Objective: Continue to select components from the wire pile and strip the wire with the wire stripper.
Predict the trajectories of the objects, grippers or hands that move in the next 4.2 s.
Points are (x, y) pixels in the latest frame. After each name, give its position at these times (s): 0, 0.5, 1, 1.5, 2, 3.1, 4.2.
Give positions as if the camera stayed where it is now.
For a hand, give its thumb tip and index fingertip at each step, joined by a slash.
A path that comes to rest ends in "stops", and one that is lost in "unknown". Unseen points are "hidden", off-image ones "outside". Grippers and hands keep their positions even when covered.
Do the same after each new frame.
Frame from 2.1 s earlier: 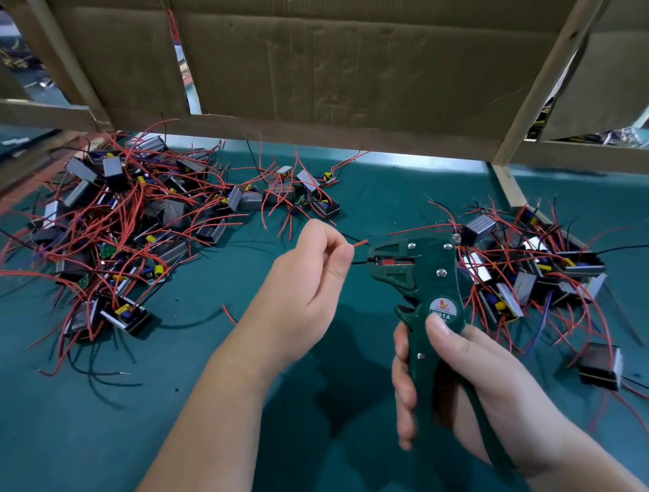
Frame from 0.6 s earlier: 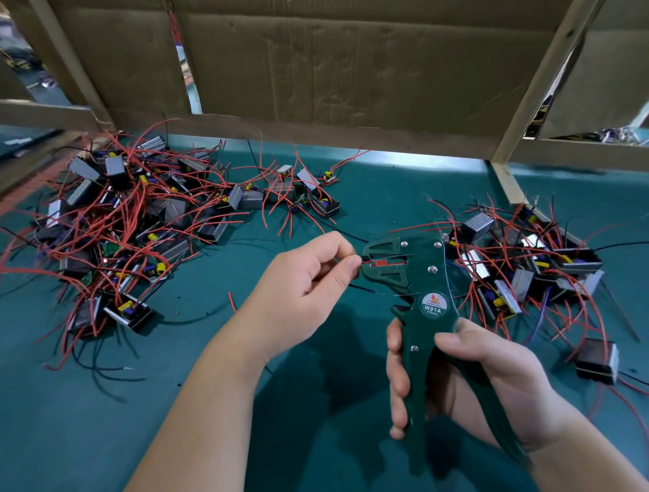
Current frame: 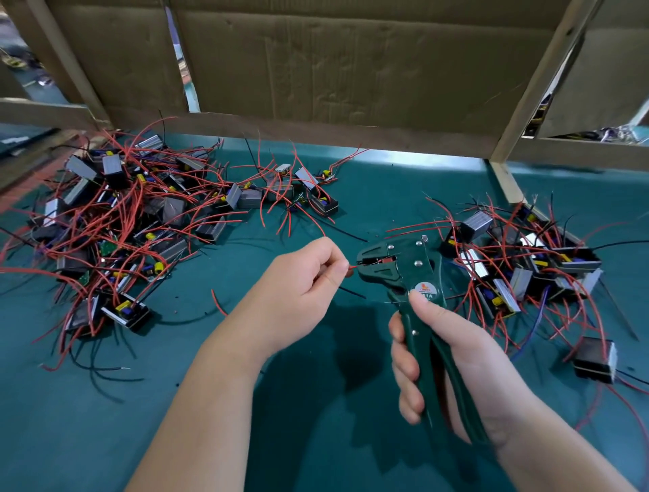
green wire stripper: (422, 302) (492, 276) (446, 281) (431, 287) (473, 270) (517, 261) (494, 265)
small black module with wires: (302, 292) (255, 276) (309, 301) (306, 290) (300, 295) (466, 237) hidden
left hand: (343, 262)/(338, 278) (290, 241)/(294, 257) (357, 272)/(350, 292) (347, 252)/(345, 273) (290, 219)/(315, 220) (371, 256)/(376, 233) (178, 246)/(170, 231)
right hand: (402, 298)/(392, 343) (477, 276)/(453, 297) (431, 313)/(370, 268) (411, 326)/(361, 277) (458, 294)/(409, 254) (486, 280)/(463, 239) (479, 298)/(434, 245)

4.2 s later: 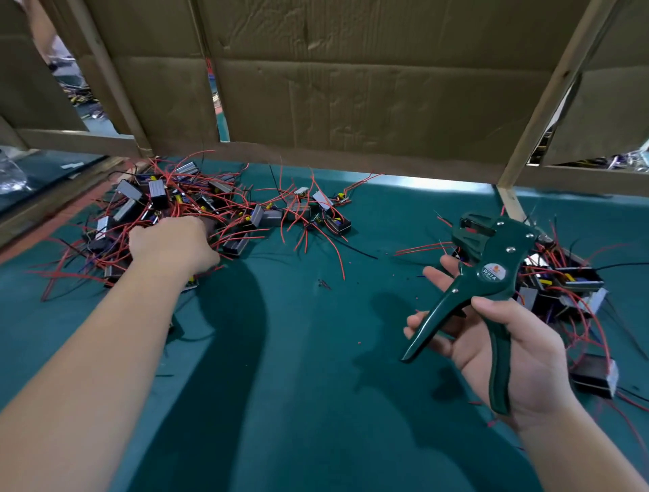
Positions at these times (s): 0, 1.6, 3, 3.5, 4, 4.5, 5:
green wire stripper: (488, 280) (488, 282) (437, 310) (433, 312) (476, 287) (429, 308) (431, 310)
small black module with wires: hidden (345, 318) (329, 275) (327, 274) (314, 259) (335, 275) (334, 278)
left hand: (208, 259)/(201, 246) (372, 280)/(353, 291) (379, 257)/(370, 276) (368, 256)/(358, 274) (337, 237)/(338, 256) (374, 260)/(364, 277) (374, 260)/(366, 278)
right hand: (473, 309)/(435, 262) (482, 305)/(433, 263) (464, 334)/(422, 326) (398, 319)/(397, 346) (460, 298)/(437, 310) (435, 330)/(383, 332) (423, 330)/(390, 336)

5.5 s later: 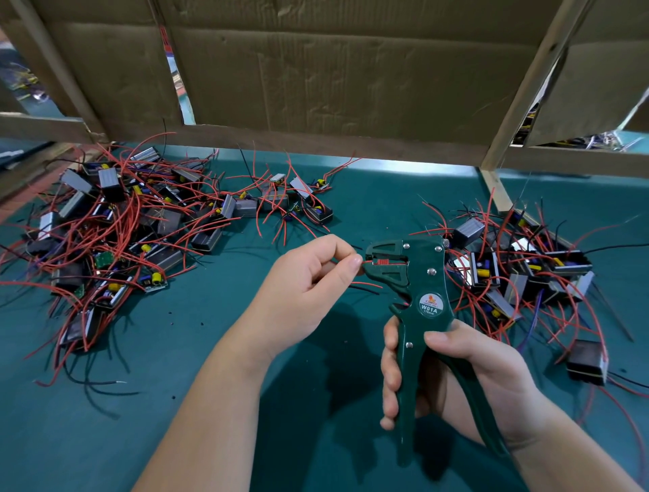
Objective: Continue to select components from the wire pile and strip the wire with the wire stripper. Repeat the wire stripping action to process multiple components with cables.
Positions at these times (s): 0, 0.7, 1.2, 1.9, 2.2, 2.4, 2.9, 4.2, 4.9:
green wire stripper: (426, 312) (421, 318) (445, 293) (424, 298) (400, 312) (403, 302) (513, 257) (454, 287) (447, 287)
small black module with wires: (314, 284) (311, 288) (301, 287) (324, 290) (351, 289) (367, 283) (456, 251) hidden hidden
left hand: (357, 259)/(353, 277) (356, 265)/(347, 285) (335, 262)/(334, 281) (359, 252)/(357, 280) (301, 233)/(313, 244) (288, 226)/(322, 232) (304, 234)/(302, 209) (195, 229)/(191, 240) (222, 210)/(206, 218)
right hand: (422, 342)/(382, 344) (407, 350)/(382, 354) (419, 303)/(407, 324) (421, 338)/(359, 298) (388, 352)/(347, 312) (390, 349)/(363, 302) (473, 283)/(462, 266) (430, 324)/(410, 261) (429, 322)/(402, 270)

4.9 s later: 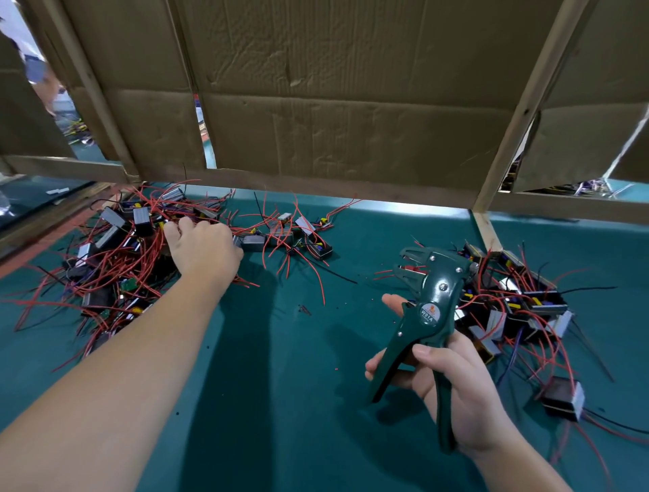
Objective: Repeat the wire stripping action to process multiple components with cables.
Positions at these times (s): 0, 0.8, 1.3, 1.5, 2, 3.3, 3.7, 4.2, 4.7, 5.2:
green wire stripper: (426, 321) (439, 315) (437, 314) (411, 322) (410, 322) (398, 344) (397, 346) (389, 351) (386, 356) (385, 359)
small black module with wires: hidden (338, 269) (354, 321) (334, 329) (335, 343) (291, 329) (288, 330) (281, 333) (278, 342) (273, 352)
left hand: (234, 244)/(220, 251) (345, 294)/(340, 244) (356, 339)/(367, 307) (331, 344)/(347, 314) (366, 307)/(367, 281) (340, 297)/(335, 314) (337, 300)/(334, 320) (330, 306)/(325, 322) (327, 316)/(323, 331) (317, 321)/(322, 337)
right hand: (409, 352)/(388, 304) (423, 355)/(384, 299) (418, 344)/(385, 298) (397, 351)/(361, 311) (422, 349)/(353, 319) (397, 369)/(358, 371) (387, 373)/(360, 375) (375, 378)/(354, 381) (372, 383)/(354, 390) (373, 385)/(350, 391)

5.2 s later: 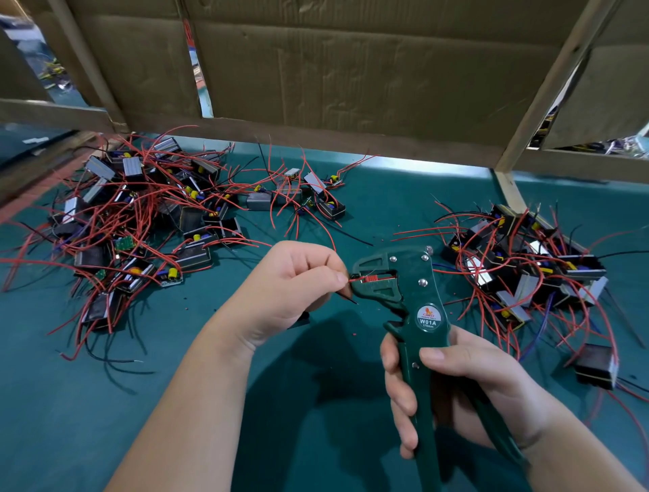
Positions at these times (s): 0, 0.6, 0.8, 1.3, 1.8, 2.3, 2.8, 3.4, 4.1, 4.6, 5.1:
green wire stripper: (423, 326) (412, 324) (411, 322) (414, 322) (409, 324) (482, 279) (423, 309) (425, 314) (420, 322) (467, 285) (421, 301)
small black module with wires: (299, 317) (300, 301) (300, 301) (299, 300) (299, 298) (297, 288) (307, 276) (311, 278) (307, 286) (299, 287) (325, 301)
left hand: (343, 283)/(348, 301) (347, 277)/(340, 292) (346, 275)/(338, 292) (344, 277)/(338, 294) (340, 277)/(332, 295) (336, 266)/(336, 285) (353, 255)/(352, 268) (359, 261)/(356, 273) (354, 273)/(346, 284) (331, 260)/(337, 282) (364, 282)/(366, 306)
right hand: (411, 353)/(380, 359) (394, 350)/(375, 354) (396, 350)/(373, 351) (398, 349)/(373, 353) (387, 337)/(374, 358) (457, 283)/(435, 307) (425, 343)/(374, 338) (408, 347)/(379, 348) (401, 350)/(382, 364) (444, 279)/(421, 309) (400, 334)/(362, 292)

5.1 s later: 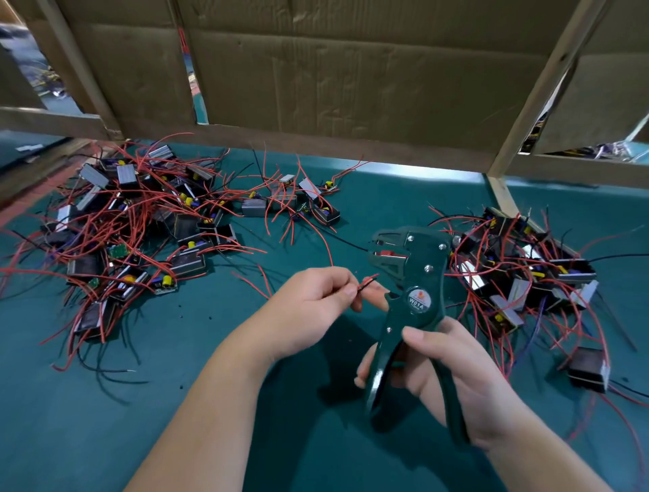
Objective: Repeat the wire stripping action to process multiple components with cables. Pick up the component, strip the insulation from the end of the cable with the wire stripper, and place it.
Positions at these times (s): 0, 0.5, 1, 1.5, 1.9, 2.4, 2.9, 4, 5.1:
green wire stripper: (415, 307) (435, 294) (422, 306) (512, 261) (490, 271) (469, 280) (465, 281) (461, 283) (460, 285)
small black module with wires: (319, 307) (323, 311) (336, 276) (459, 247) hidden hidden hidden hidden hidden
small black module with wires: (189, 265) (189, 265) (189, 265) (189, 265) (189, 265) (189, 265) (248, 237) (253, 242) (263, 242)
left hand: (359, 288)/(361, 312) (361, 290)/(361, 318) (294, 221)/(300, 220) (310, 229)/(334, 218) (308, 236)/(317, 217) (193, 251)/(141, 227) (243, 245)/(228, 192) (247, 211)/(259, 216) (268, 257)/(259, 224)
right hand: (393, 340)/(356, 299) (406, 325)/(381, 281) (396, 350)/(367, 291) (450, 294)/(449, 267) (460, 294)/(451, 239) (449, 309)/(426, 253) (445, 309)/(419, 257) (443, 315)/(404, 262) (470, 318)/(400, 262)

